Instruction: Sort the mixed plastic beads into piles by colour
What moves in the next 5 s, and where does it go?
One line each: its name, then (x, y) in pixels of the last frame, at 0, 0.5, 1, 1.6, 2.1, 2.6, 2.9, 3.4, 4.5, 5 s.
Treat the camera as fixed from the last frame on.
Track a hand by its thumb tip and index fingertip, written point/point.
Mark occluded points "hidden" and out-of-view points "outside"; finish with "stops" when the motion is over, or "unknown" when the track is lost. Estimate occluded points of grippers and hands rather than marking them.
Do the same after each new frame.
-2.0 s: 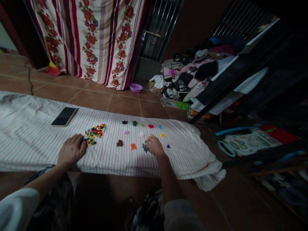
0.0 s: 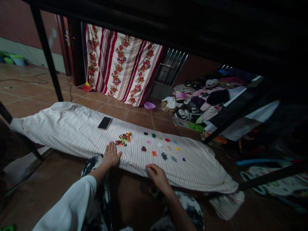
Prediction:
dark blue bead: hidden hidden hidden hidden hidden hidden (124, 142) (131, 146) stops
left hand: (121, 152)/(115, 144) (125, 147)/(119, 138) (119, 143)/(120, 137) (119, 142)/(120, 137) (119, 142)/(120, 137) (118, 143)/(120, 137) (118, 143)/(120, 137) (120, 143)/(119, 137) (123, 146)/(120, 137) (123, 145)/(122, 137)
right hand: (148, 167)/(145, 168) (137, 157)/(134, 159) (131, 150)/(128, 149) (126, 144)/(124, 142) (123, 144)/(123, 141) (123, 143)/(123, 142) (125, 142)/(125, 141) (132, 148)/(130, 146) stops

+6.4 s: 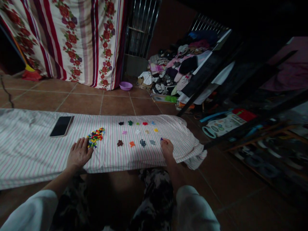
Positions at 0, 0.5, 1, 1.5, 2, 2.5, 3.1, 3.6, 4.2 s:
dark blue bead: (150, 140) (163, 139) hidden hidden hidden hidden hidden hidden hidden
left hand: (91, 148)/(90, 139) (91, 149)/(91, 140) (91, 148)/(89, 139) (88, 147)/(87, 137) (84, 145)/(84, 139) stops

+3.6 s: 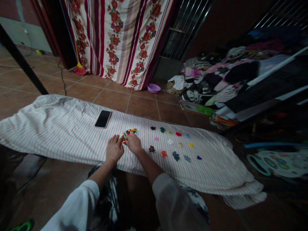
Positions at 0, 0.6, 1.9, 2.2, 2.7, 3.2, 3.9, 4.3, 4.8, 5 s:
black bead: hidden (128, 137) (156, 126) (154, 126) (154, 127) hidden hidden hidden hidden hidden
right hand: (126, 140)/(125, 141) (128, 140)/(127, 139) (158, 127)/(154, 125) (157, 128)/(152, 126) (158, 128)/(153, 125) (136, 140)/(132, 139) (129, 140)/(127, 140) (129, 139)/(128, 139) (131, 143)/(130, 142) (134, 146)/(132, 142)

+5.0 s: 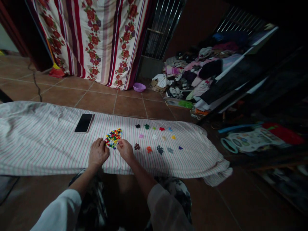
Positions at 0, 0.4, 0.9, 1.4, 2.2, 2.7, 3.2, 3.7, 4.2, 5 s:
dark blue bead: (118, 143) (125, 145) (134, 146) (164, 147) (182, 149) (180, 149) hidden hidden hidden hidden
right hand: (119, 146)/(117, 142) (125, 148)/(123, 145) (135, 148)/(133, 145) (165, 149)/(163, 145) (181, 152)/(181, 148) (180, 151)/(177, 149) (180, 150)/(177, 148) (174, 141)/(171, 138) (120, 151)/(118, 148) (118, 152)/(116, 150)

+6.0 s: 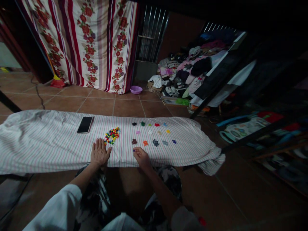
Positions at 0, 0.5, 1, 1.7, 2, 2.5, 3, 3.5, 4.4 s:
dark blue bead: (134, 150) (174, 148) (177, 143) (177, 142) hidden hidden hidden hidden hidden
right hand: (135, 152)/(133, 150) (174, 150)/(172, 148) (180, 145)/(177, 143) (179, 145)/(177, 141) (179, 146)/(178, 141) (156, 136)/(155, 134) (114, 145)/(112, 143) (114, 141)/(111, 141) (115, 134)/(115, 135)

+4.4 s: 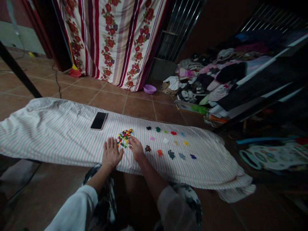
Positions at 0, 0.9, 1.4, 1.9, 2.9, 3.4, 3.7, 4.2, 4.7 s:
dark grey bead: (128, 141) (139, 145) (167, 148) (171, 152) hidden hidden hidden hidden hidden
right hand: (130, 138)/(129, 138) (141, 145)/(141, 144) (167, 149)/(166, 147) (174, 154)/(171, 150) (172, 151)/(168, 149) (143, 150)/(138, 149) (125, 149)/(121, 146) (120, 142)/(116, 141) (120, 142)/(117, 141)

